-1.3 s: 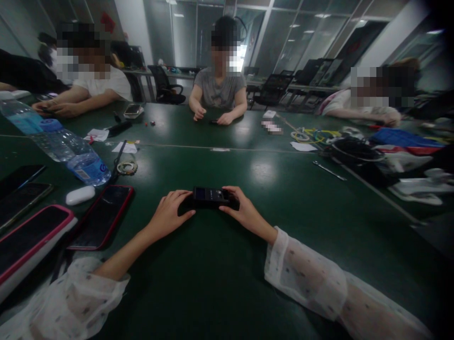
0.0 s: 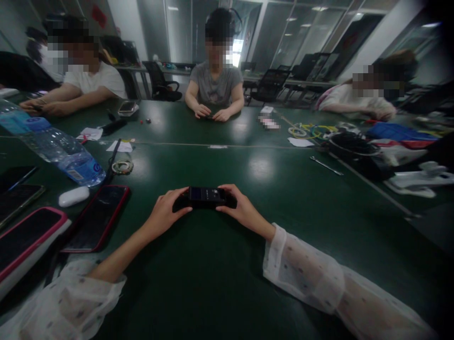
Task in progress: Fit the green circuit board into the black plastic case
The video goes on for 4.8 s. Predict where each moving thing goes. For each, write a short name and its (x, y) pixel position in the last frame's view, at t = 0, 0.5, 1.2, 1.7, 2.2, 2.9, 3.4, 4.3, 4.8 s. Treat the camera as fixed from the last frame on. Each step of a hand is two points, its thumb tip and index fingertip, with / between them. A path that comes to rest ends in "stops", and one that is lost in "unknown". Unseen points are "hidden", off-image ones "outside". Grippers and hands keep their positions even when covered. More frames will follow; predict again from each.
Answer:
black plastic case: (208, 195) (208, 197) (236, 174) (250, 184) (249, 184) (250, 185) (250, 184) (213, 188) (209, 194)
right hand: (219, 208)/(219, 189) (219, 208)/(219, 189) (242, 191)/(254, 174) (251, 194)/(262, 181) (250, 196)/(264, 177) (251, 195)/(261, 180) (252, 194)/(261, 181) (226, 201)/(230, 182) (221, 204)/(222, 185)

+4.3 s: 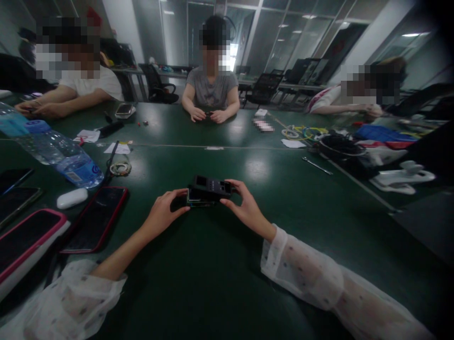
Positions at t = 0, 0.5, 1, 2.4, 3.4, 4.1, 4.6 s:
black plastic case: (211, 188) (206, 193) (205, 196) (205, 197) (209, 192) (248, 178) (246, 182)
right hand: (223, 200)/(226, 181) (218, 203)/(219, 184) (217, 208)/(216, 188) (217, 208)/(216, 189) (220, 204)/(222, 185) (249, 189)/(260, 178) (246, 191)/(259, 176)

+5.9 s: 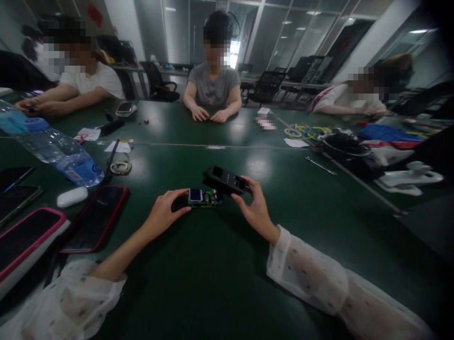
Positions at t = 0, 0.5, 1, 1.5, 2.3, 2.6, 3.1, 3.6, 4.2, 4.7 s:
black plastic case: (225, 180) (209, 190) (205, 196) (205, 196) (205, 197) (205, 197) (206, 196) (208, 194) (223, 179) hidden
right hand: (234, 195)/(242, 177) (221, 202)/(223, 183) (217, 208)/(217, 189) (218, 207)/(217, 187) (217, 209)/(216, 188) (217, 209)/(216, 188) (217, 208)/(217, 188) (218, 207)/(219, 187) (231, 195)/(242, 177) unknown

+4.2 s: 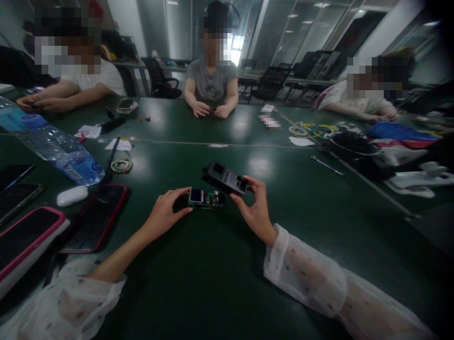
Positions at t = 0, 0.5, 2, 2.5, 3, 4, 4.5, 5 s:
black plastic case: (226, 179) hidden hidden (238, 177) (210, 191) (205, 196) stops

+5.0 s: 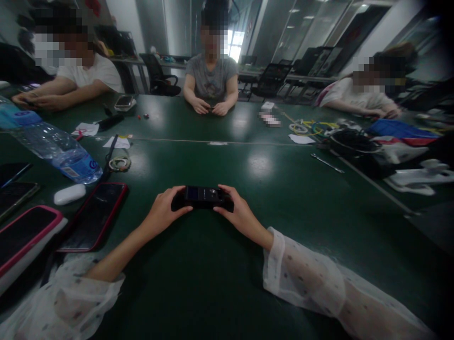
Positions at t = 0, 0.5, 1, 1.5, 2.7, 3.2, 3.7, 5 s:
black plastic case: (204, 195) (205, 195) (207, 194) (208, 193) (218, 184) (219, 184) (217, 185) (249, 191)
left hand: (191, 207)/(186, 188) (192, 207)/(188, 187) (190, 207)/(188, 186) (188, 205)/(188, 185) (187, 205)/(195, 192) (190, 208)/(199, 196) (190, 210)/(199, 197) (193, 211)/(189, 192)
right hand: (216, 208)/(218, 186) (216, 208)/(217, 185) (217, 206)/(220, 186) (218, 204)/(222, 186) (223, 197)/(231, 180) (224, 196)/(231, 179) (222, 198)/(230, 181) (253, 201)/(263, 186)

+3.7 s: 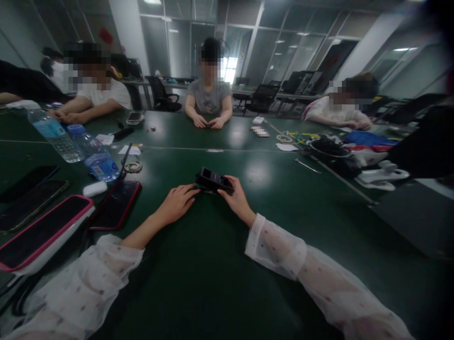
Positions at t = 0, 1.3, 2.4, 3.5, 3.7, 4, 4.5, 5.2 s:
black plastic case: (215, 180) (241, 186) (241, 186) (205, 199) stops
green circuit board with small screen: (206, 190) (203, 192) (206, 201) hidden hidden hidden hidden hidden
left hand: (194, 200)/(201, 190) (196, 201)/(192, 187) (195, 214)/(195, 192) stops
right hand: (219, 190)/(225, 177) (244, 194)/(252, 182) (243, 193)/(252, 181) (216, 211)/(217, 192) stops

